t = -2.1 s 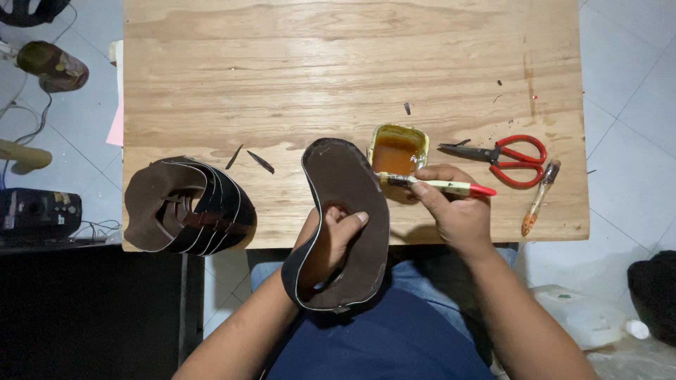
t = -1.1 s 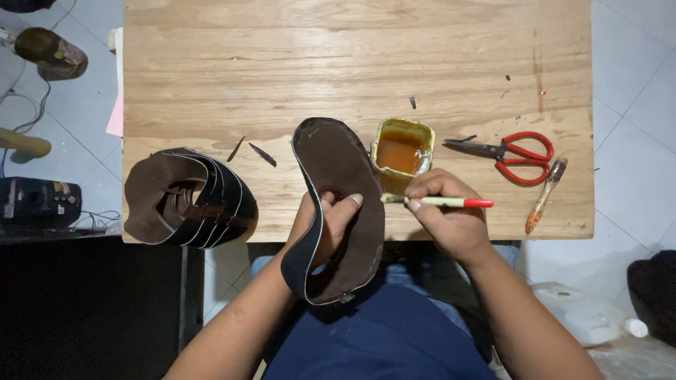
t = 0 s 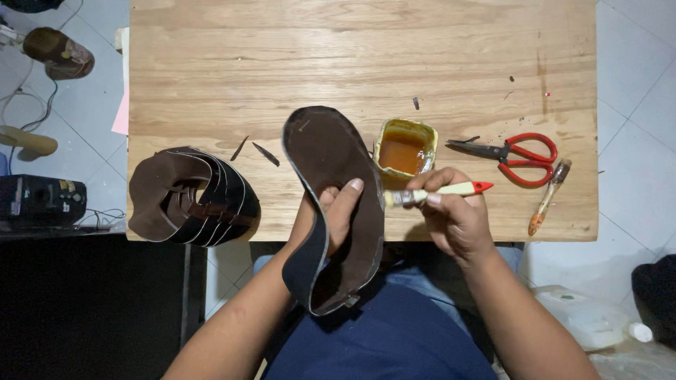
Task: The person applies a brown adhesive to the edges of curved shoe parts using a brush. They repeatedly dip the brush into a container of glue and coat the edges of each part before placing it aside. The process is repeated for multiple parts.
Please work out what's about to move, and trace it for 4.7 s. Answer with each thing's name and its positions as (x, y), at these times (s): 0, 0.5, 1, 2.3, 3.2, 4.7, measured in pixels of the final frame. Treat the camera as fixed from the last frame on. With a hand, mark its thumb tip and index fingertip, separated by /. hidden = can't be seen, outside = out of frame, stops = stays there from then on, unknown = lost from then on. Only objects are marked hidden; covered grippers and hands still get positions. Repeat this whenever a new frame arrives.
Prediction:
black and brown shoe upper: (334, 206) (329, 203) (336, 212) (328, 204) (336, 208) (310, 186)
cream glue brush with red tip: (437, 193) (436, 203) (429, 198) (419, 223) (426, 205) (439, 191)
left hand: (358, 183)/(367, 207) (349, 177)/(348, 207) (355, 187)/(366, 199) (350, 204)/(351, 206) (358, 212)/(356, 206) (338, 167)/(352, 174)
right hand: (433, 196)/(433, 186) (417, 209)/(421, 203) (410, 199)/(410, 193) (401, 221)/(403, 215) (407, 206)/(411, 199) (385, 250)/(394, 211)

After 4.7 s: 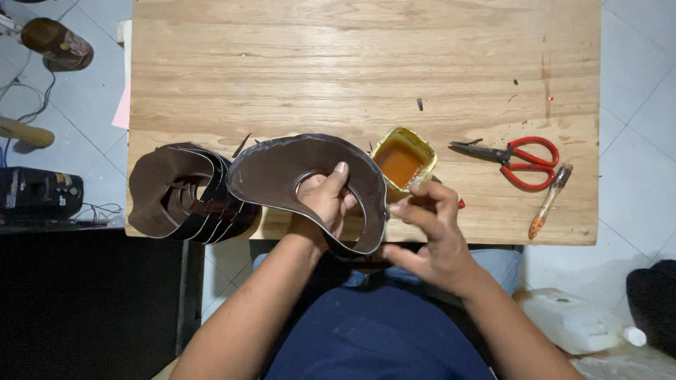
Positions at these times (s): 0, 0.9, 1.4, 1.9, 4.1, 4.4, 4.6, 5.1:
black and brown shoe upper: (312, 185) outside outside outside hidden outside stops
left hand: (340, 166)/(354, 174) (339, 148)/(335, 127) (352, 176)/(348, 157) (354, 174)/(349, 155) (363, 207)/(361, 199) (361, 204)/(360, 195) (351, 189)/(348, 180) (335, 188)/(331, 180)
right hand: (386, 251)/(396, 212) outside outside outside unknown

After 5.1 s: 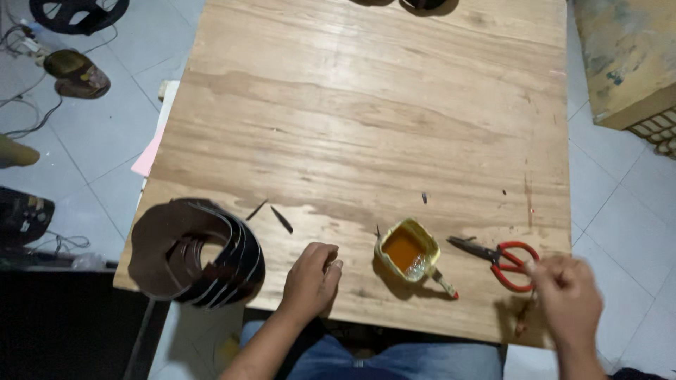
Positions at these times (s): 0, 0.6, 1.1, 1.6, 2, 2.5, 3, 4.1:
cream glue brush with red tip: (441, 282) (441, 282) (441, 282) (441, 282) (441, 282) (441, 282) (441, 282) (423, 252)
black and brown shoe upper: (183, 251) (183, 251) (183, 251) (183, 206) (272, 180) (355, 275) (309, 264) (351, 289)
stack of nested shoe uppers: (206, 253) (206, 253) (206, 253) (222, 232) (231, 242) stops
left hand: (338, 263)/(335, 254) (386, 303)/(396, 285) (307, 263)/(293, 277) (215, 241)/(214, 233) (284, 272)/(299, 259) (347, 320)/(351, 306) (348, 285)/(351, 277) (329, 276)/(337, 266)
right hand: (532, 267)/(536, 276) (434, 328)/(378, 285) (385, 340)/(385, 330) (398, 302)/(399, 309) (386, 299)/(389, 260) (383, 300)/(370, 283) (456, 254)/(432, 258) (414, 258)/(420, 250)

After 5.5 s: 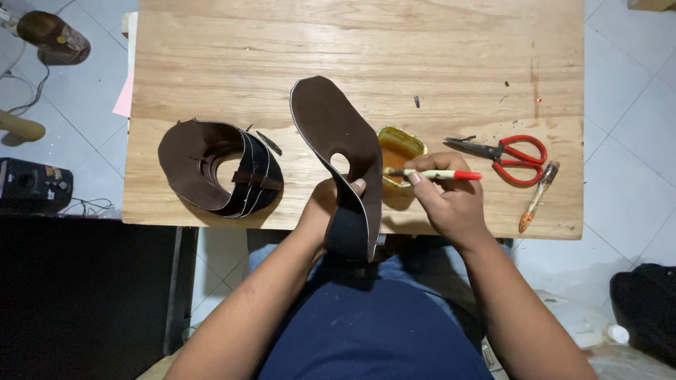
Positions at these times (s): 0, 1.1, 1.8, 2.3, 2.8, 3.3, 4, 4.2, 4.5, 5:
cream glue brush with red tip: (433, 174) (424, 185) (432, 182) (427, 185) (425, 194) (430, 196) (420, 208) (416, 211) (414, 213) (428, 202)
black and brown shoe upper: (341, 169) (379, 195) (323, 169) (357, 178) (375, 205) (364, 206) (364, 208) (347, 209) (354, 203) (355, 228)
left hand: (366, 184)/(368, 194) (361, 182)/(373, 167) (355, 176)/(366, 177) (361, 182)/(363, 174) (362, 182)/(373, 176) (351, 176)/(360, 162) (360, 180)/(355, 172) (360, 184)/(360, 174) (359, 186)/(363, 176) (357, 178)/(362, 174)
right hand: (414, 177)/(419, 165) (407, 192)/(410, 181) (418, 182)/(418, 178) (411, 188)/(412, 179) (407, 201)/(407, 192) (413, 202)/(411, 193) (403, 210)/(404, 203) (401, 211)/(402, 203) (399, 214)/(401, 204) (408, 206)/(409, 195)

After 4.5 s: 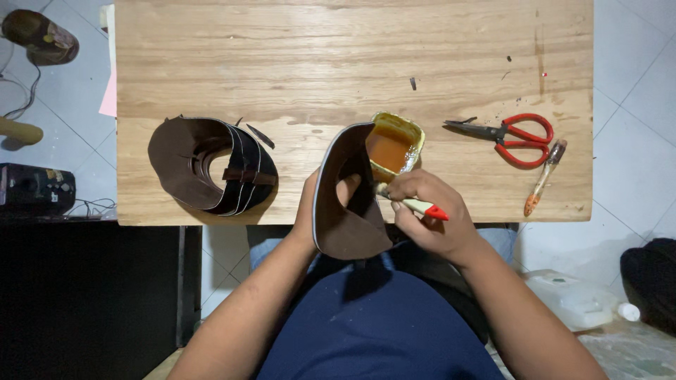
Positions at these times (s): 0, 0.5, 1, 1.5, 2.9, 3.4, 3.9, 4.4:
cream glue brush with red tip: (412, 203) (426, 190) (417, 198) (420, 191) (410, 144) (448, 166) (440, 170) (430, 178)
black and brown shoe upper: (351, 194) (353, 220) (336, 202) (307, 190) (323, 216) (316, 203) (374, 199) (354, 208)
left hand: (355, 177)/(359, 166) (352, 168)/(358, 164) (356, 172)/(367, 162) (359, 179)/(369, 164) (328, 162)/(331, 153) (336, 166)/(338, 151) (365, 165)/(369, 160) (365, 157)/(366, 145)
right hand: (397, 204)/(398, 195) (406, 195)/(407, 184) (401, 200)/(401, 191) (409, 196)/(405, 185) (398, 150)/(401, 141) (430, 170)/(432, 163) (416, 172)/(415, 162) (413, 185)/(412, 181)

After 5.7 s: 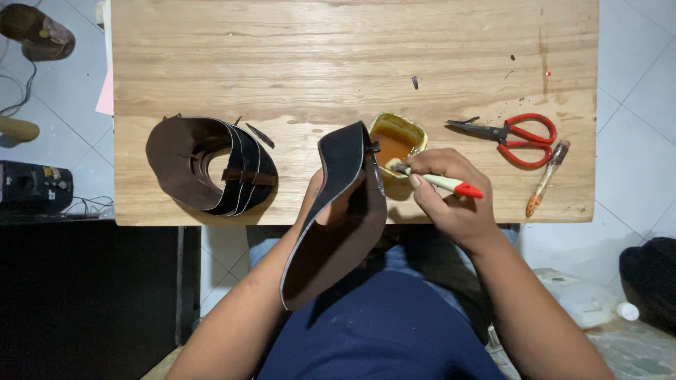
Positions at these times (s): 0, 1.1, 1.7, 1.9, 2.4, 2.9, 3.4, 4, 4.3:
cream glue brush with red tip: (435, 179) (425, 188) (423, 176) (438, 166) (417, 176) (414, 175) (436, 181) (441, 189) (433, 175)
black and brown shoe upper: (338, 213) (343, 223) (360, 216) (345, 218) (349, 217) (354, 218) (337, 217) (337, 216) (347, 215)
left hand: (357, 170)/(367, 178) (359, 174)/(359, 170) (377, 201)/(377, 181) (369, 200)/(369, 183) (370, 198)/(368, 189) (371, 197)/(373, 182) (360, 206)/(364, 181) (361, 198)/(366, 172) (370, 200)/(371, 179)
right hand: (415, 182)/(415, 170) (407, 190)/(408, 179) (406, 177)/(408, 166) (416, 170)/(417, 159) (402, 181)/(401, 167) (399, 179)/(397, 167) (421, 187)/(420, 171) (432, 195)/(431, 183) (415, 181)/(415, 168)

